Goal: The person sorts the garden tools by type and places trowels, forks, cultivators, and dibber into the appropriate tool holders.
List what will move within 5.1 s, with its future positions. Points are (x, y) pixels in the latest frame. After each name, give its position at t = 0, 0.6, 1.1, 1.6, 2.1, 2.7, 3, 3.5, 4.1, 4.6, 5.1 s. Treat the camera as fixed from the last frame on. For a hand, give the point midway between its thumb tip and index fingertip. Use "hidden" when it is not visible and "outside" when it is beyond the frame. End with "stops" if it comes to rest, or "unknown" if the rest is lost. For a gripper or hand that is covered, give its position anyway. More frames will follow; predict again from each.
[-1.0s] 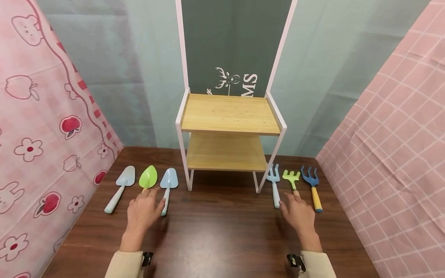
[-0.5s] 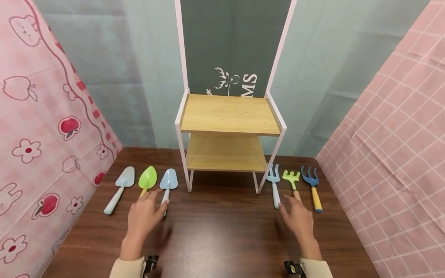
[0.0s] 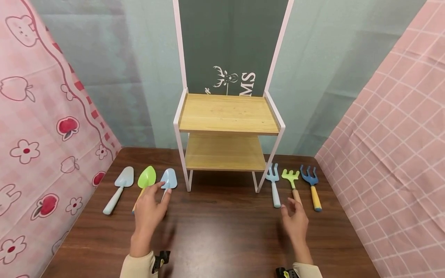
left hand: (168, 189) (170, 176) (171, 167) (174, 158) (178, 148) (179, 135) (180, 130) (180, 127) stops
right hand: (293, 204) (293, 206) (293, 207) (289, 204) (286, 204) (283, 205) (283, 205) (282, 203) (282, 203) (286, 202) (288, 200)

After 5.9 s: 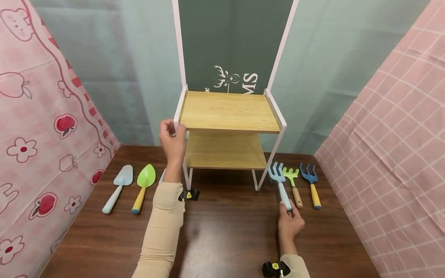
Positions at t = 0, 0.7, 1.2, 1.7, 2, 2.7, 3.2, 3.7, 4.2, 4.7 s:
light blue hand rake: (281, 185) (290, 182) (296, 175) (296, 167) (297, 161) (301, 147) (305, 136) (300, 122) (285, 116) (267, 110)
right hand: (293, 203) (304, 206) (313, 199) (313, 189) (314, 185) (317, 171) (321, 159) (317, 145) (303, 138) (285, 130)

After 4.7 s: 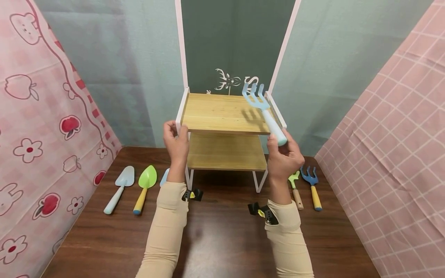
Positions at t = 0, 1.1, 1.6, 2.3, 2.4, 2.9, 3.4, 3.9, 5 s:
light blue hand rake: (266, 113) (232, 111) (222, 108) (213, 106) (213, 106) (206, 108) (203, 110) stops
right hand: (284, 132) (247, 125) (236, 118) (223, 112) (221, 112) (212, 118) (204, 124) (202, 126) (209, 146)

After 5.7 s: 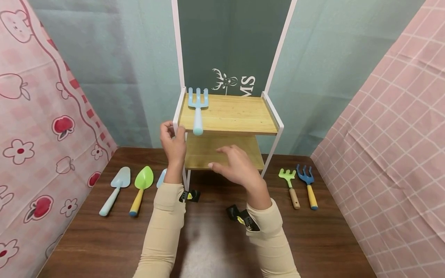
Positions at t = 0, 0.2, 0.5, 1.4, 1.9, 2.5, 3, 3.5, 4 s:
right hand: (217, 158) (221, 162) (226, 167) (243, 176) (255, 182) (257, 191) (261, 196) (270, 199) (279, 201)

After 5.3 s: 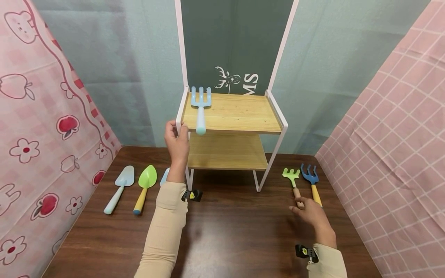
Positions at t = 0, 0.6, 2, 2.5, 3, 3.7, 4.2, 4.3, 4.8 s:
green hand rake with wooden handle: (295, 188) (295, 188) (295, 188) (295, 188) (297, 187) (298, 186) (299, 187) (300, 186) (302, 181)
right hand: (300, 206) (306, 206) (306, 204) (306, 205) (311, 200) (312, 198) (312, 200) (313, 200) (316, 198)

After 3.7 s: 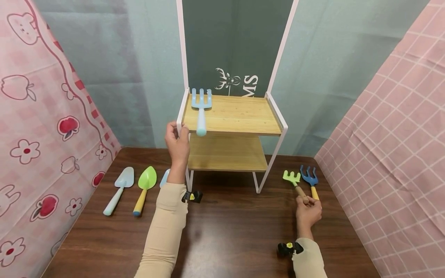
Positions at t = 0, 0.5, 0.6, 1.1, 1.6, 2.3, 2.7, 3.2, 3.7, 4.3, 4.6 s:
green hand rake with wooden handle: (298, 188) (299, 188) (300, 188) (302, 182) (301, 176) (303, 168) (306, 161) (310, 153) (316, 141) (297, 124) (287, 119)
right hand: (312, 200) (312, 201) (312, 201) (316, 199) (319, 193) (325, 184) (329, 178) (334, 171) (341, 163) (323, 144) (310, 137)

